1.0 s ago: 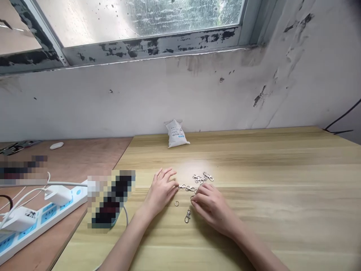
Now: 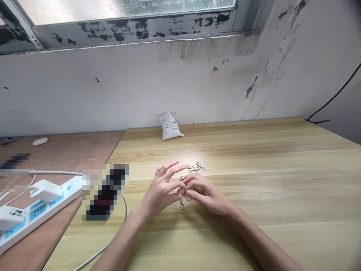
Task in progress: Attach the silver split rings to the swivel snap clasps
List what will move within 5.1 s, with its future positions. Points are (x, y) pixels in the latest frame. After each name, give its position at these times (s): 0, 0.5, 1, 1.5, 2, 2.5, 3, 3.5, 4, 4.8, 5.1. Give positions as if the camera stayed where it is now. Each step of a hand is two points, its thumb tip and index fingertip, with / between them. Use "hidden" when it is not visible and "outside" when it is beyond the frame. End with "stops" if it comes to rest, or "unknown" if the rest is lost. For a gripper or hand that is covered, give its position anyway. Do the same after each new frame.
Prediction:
silver swivel snap clasp: (184, 189) (186, 181) (185, 181) (176, 199) (174, 206) stops
silver swivel snap clasp: (182, 178) (182, 178) (182, 178) (182, 178) (182, 178) (189, 182) (188, 183) (186, 184) (185, 181) (187, 184) (186, 185)
left hand: (183, 185)/(186, 188) (175, 177)/(177, 179) (179, 179)/(182, 182) (172, 179)/(174, 182) (175, 180)/(178, 176) (182, 179)/(183, 180) (185, 183)/(186, 184) (183, 182)/(184, 184) (181, 179)/(184, 182) (183, 182)/(187, 185) (182, 182)/(186, 184)
right hand: (187, 192)/(183, 194) (189, 187)/(189, 194) (189, 183)/(188, 187) (183, 197)/(176, 202) (183, 201)/(184, 207) (190, 183)/(187, 185) (188, 186)/(184, 189) (188, 184)/(186, 183) (188, 182)/(188, 183) (189, 183)/(183, 176) (188, 185)/(182, 183)

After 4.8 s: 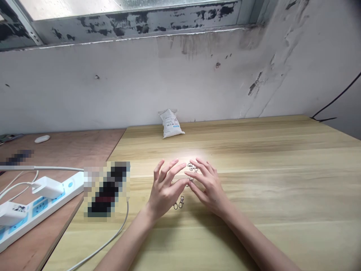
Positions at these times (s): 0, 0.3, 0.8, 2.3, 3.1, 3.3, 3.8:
right hand: (190, 180)/(184, 173) (189, 182)/(183, 180) (190, 181)/(185, 182) stops

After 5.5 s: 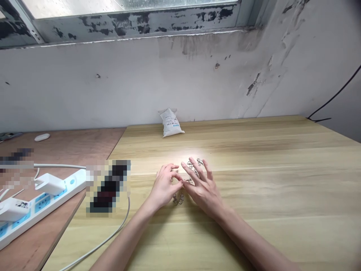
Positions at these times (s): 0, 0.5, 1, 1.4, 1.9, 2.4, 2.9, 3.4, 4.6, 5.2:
silver swivel snap clasp: (184, 181) (185, 181) (186, 180) (187, 179) (182, 186) (188, 194) stops
silver split ring: hidden hidden (184, 179) (185, 179) (180, 179) (177, 186) hidden hidden hidden hidden
left hand: (181, 181)/(182, 185) (181, 181)/(182, 183) (182, 178)/(183, 182) (183, 178)/(184, 180) (180, 175)/(180, 176) (171, 176)/(171, 180) (185, 182)/(187, 180) (184, 180)/(184, 182) (185, 178)/(188, 178) (187, 177)/(189, 178)
right hand: (185, 183)/(184, 183) (187, 179)/(186, 180) (191, 175)/(191, 178) (187, 177)/(187, 177) (184, 184)/(181, 183) (193, 180)/(189, 177) (188, 179)/(188, 181) (196, 175)/(192, 177) (191, 178)/(190, 182) (189, 180)/(186, 182)

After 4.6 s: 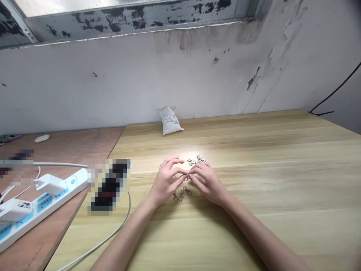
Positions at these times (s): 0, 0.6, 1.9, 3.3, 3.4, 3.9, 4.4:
left hand: (185, 175)/(188, 175) (186, 175)/(189, 175) (182, 176)/(186, 179) (182, 176)/(183, 182) (183, 177)/(182, 181) (183, 177)/(184, 178) (182, 178)/(182, 180)

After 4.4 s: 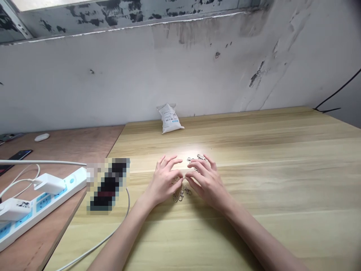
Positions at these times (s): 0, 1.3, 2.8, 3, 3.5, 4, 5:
silver swivel snap clasp: (185, 177) (191, 181) (184, 180) stops
right hand: (189, 175)/(188, 178) (196, 171)/(196, 174) (186, 181)/(187, 184) stops

